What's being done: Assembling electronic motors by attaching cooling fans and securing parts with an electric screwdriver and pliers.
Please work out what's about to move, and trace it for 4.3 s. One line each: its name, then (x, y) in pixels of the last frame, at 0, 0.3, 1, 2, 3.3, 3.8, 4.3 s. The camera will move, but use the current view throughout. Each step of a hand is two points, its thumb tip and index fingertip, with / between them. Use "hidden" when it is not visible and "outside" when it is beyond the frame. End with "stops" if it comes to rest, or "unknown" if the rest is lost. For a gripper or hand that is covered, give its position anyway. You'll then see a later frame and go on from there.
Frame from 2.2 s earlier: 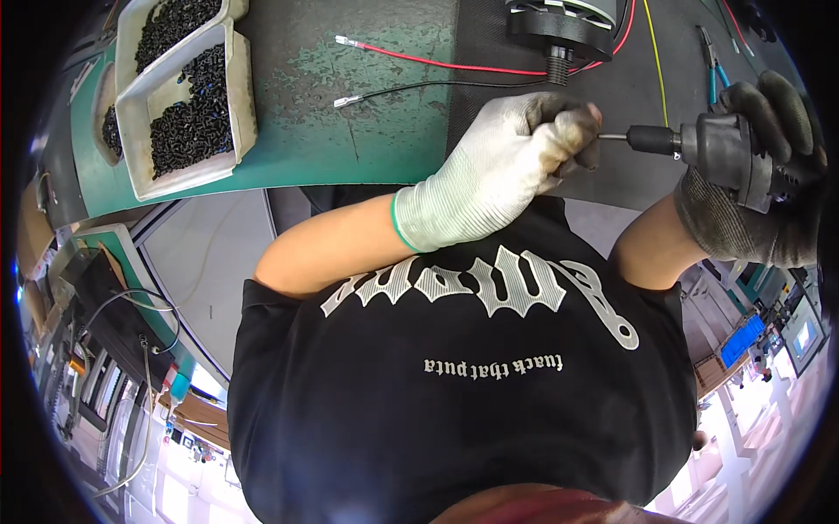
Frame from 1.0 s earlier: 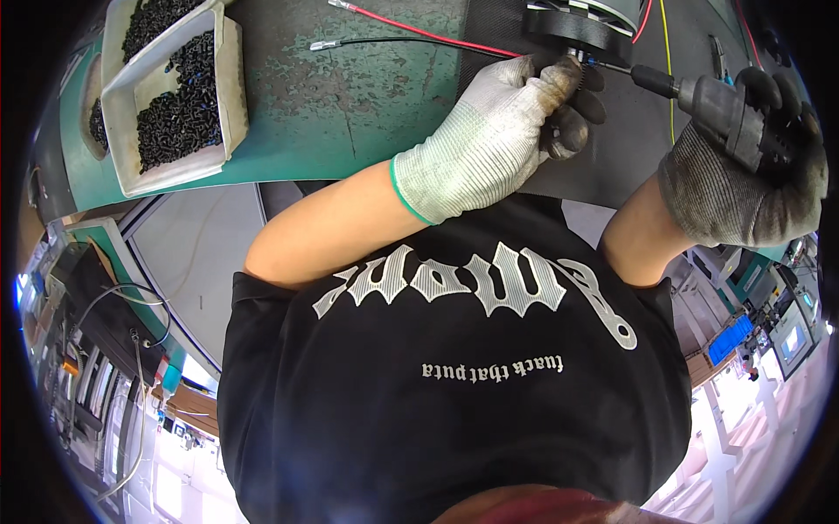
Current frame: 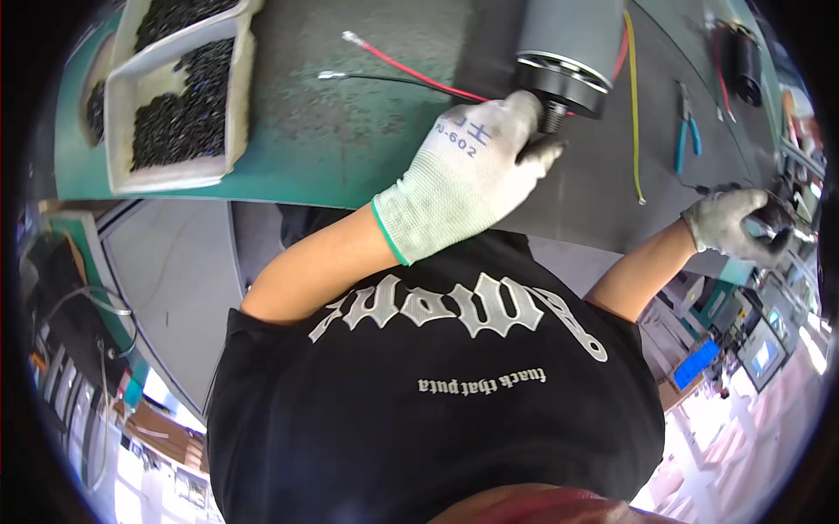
electric screwdriver: (771, 220) (781, 195) stops
blue-handled pliers: (687, 121) (699, 132) (712, 136) (754, 137) (724, 119) (715, 106) (694, 44)
left hand: (541, 146)/(523, 130) (261, 93)/(253, 98) (128, 44)/(120, 41) outside (637, 1)/outside (651, 7)/outside outside
right hand: (766, 182)/(786, 217) (688, 136)/(703, 121) (702, 139)/(709, 137) (700, 125)/(736, 79) (693, 117)/(722, 56) (689, 105)/(710, 52) (668, 50)/(647, 20)

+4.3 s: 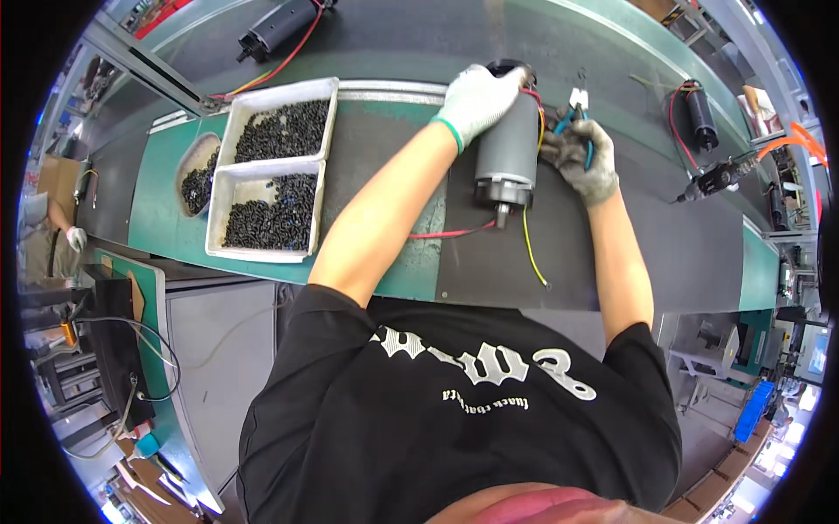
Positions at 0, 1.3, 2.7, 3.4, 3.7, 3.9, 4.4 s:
gray motor with black fan and wires: (507, 138) (565, 191) (540, 37) stops
gray motor with black fan and wires: (281, 26) (281, 26) (281, 26) outside (390, 19) (399, 14) (434, 43)
left hand: (533, 74)/(493, 87) (572, 306)/(593, 186) (392, 279)/(397, 261) (341, 318)/(343, 298) (377, 301)/(385, 284) (392, 298)/(399, 282) (486, 128)/(470, 99)

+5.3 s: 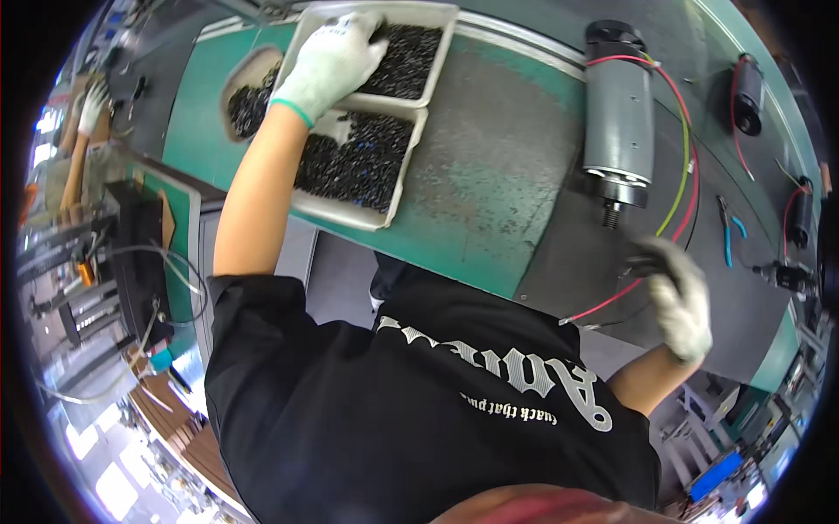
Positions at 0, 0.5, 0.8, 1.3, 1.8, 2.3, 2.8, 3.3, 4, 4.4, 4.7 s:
electric screwdriver: (789, 276) (790, 254) (774, 282) (715, 282) (705, 313) (712, 279) (701, 231) (698, 229) (709, 239) (715, 245) (716, 242)
gray motor with black fan and wires: (619, 118) (619, 118) (619, 118) (619, 118) (619, 118) (619, 118) (607, 169) (611, 171) (615, 171) (617, 121) (626, 119)
left hand: (378, 42)/(369, 24) (358, 37)/(354, 18) (443, 150)/(438, 122) (577, 229)/(596, 225) (600, 252)/(606, 251) (616, 217)/(618, 248) (594, 198)/(612, 223) (595, 200)/(620, 225) (600, 201)/(623, 225) (612, 226)/(593, 220) (531, 184)/(511, 165)
right hand: (667, 272)/(661, 242) (785, 245)/(787, 237) (797, 288)/(799, 240) (754, 281)/(760, 208) (768, 337)/(789, 287) (775, 302)/(793, 267) (768, 238)/(778, 204) (761, 234)/(770, 198) unknown

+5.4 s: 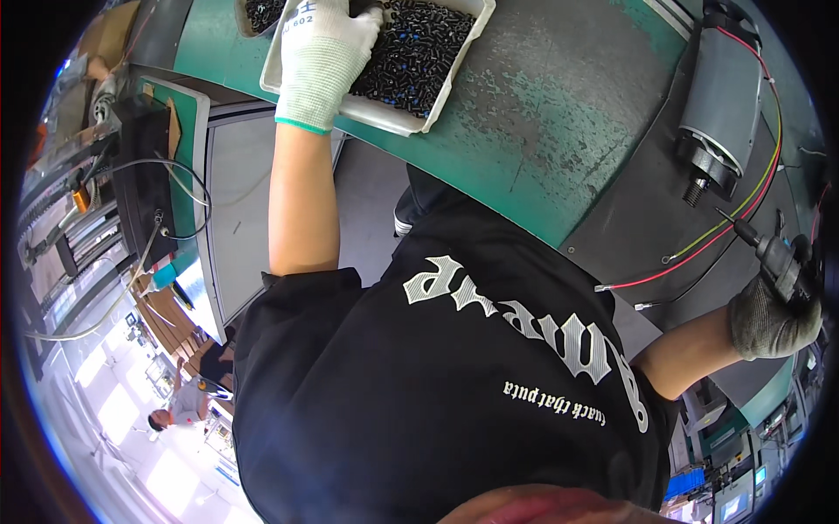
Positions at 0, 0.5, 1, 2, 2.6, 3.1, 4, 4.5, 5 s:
electric screwdriver: (780, 265) (777, 279) (789, 309) (775, 316) (775, 277) (772, 244) hidden hidden hidden
blue-handled pliers: (781, 225) (781, 225) (781, 225) (781, 225) (781, 225) (781, 225) (781, 225) (777, 242) (802, 252)
gray motor with black fan and wires: (722, 98) (722, 98) (722, 98) (722, 98) (709, 154) (706, 127) (733, 107) stops
left hand: (376, 7)/outside (376, 10)/outside (649, 119)/(676, 124) (701, 214)/(699, 239) (688, 196)/(695, 215) (682, 192)/(686, 211) outside outside outside/(497, 10)

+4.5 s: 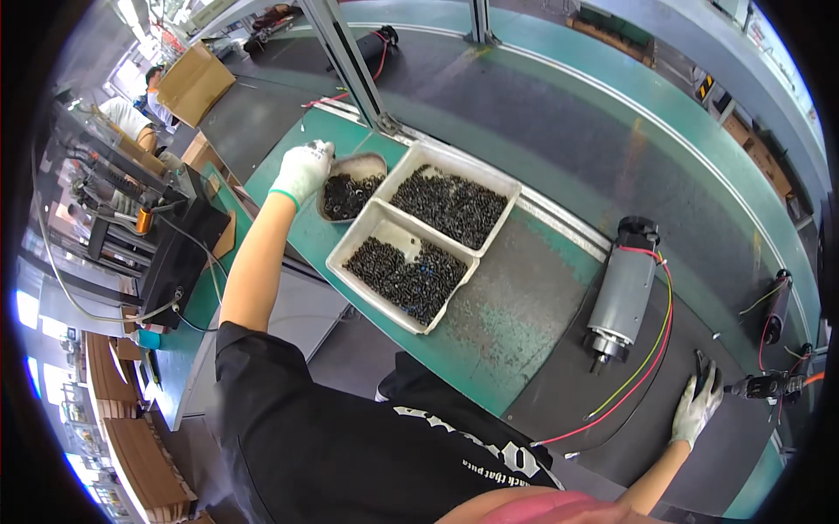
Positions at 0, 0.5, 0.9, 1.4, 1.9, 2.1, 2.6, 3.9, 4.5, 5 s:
blue-handled pliers: (701, 371) (723, 362) (649, 371) (649, 388) (642, 379) (649, 374) (647, 367) (643, 360) stops
left hand: (328, 160)/(324, 156) (475, 266)/(478, 270) (592, 357)/(581, 344) (582, 393)/(586, 371) (579, 377)/(578, 353) (582, 371)/(577, 347) (588, 364)/(574, 342) (587, 363)/(572, 346) (594, 365)/(577, 346) (594, 362)/(578, 341)
right hand: (696, 377)/(716, 362) (719, 361)/(721, 353) (652, 378)/(671, 328) (650, 380)/(666, 338) (669, 371)/(678, 333) (674, 379)/(684, 342) (675, 381)/(684, 342) (645, 380)/(651, 331) stops

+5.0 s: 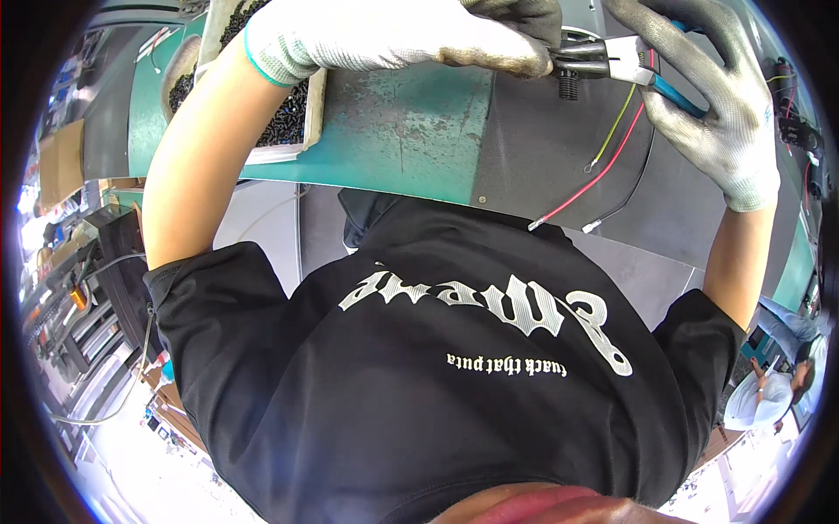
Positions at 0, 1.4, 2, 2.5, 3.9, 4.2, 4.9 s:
blue-handled pliers: (642, 64) (688, 42) (767, 202) (754, 107) (727, 105) stops
gray motor with black fan and wires: (579, 16) (609, 16) (726, 133) (675, 132) hidden hidden hidden
left hand: (551, 63)/(508, 46) outside unknown
right hand: (661, 96)/(630, 7) (697, 66)/(680, 27) (789, 232)/(789, 169) (742, 100)/(766, 79) unknown

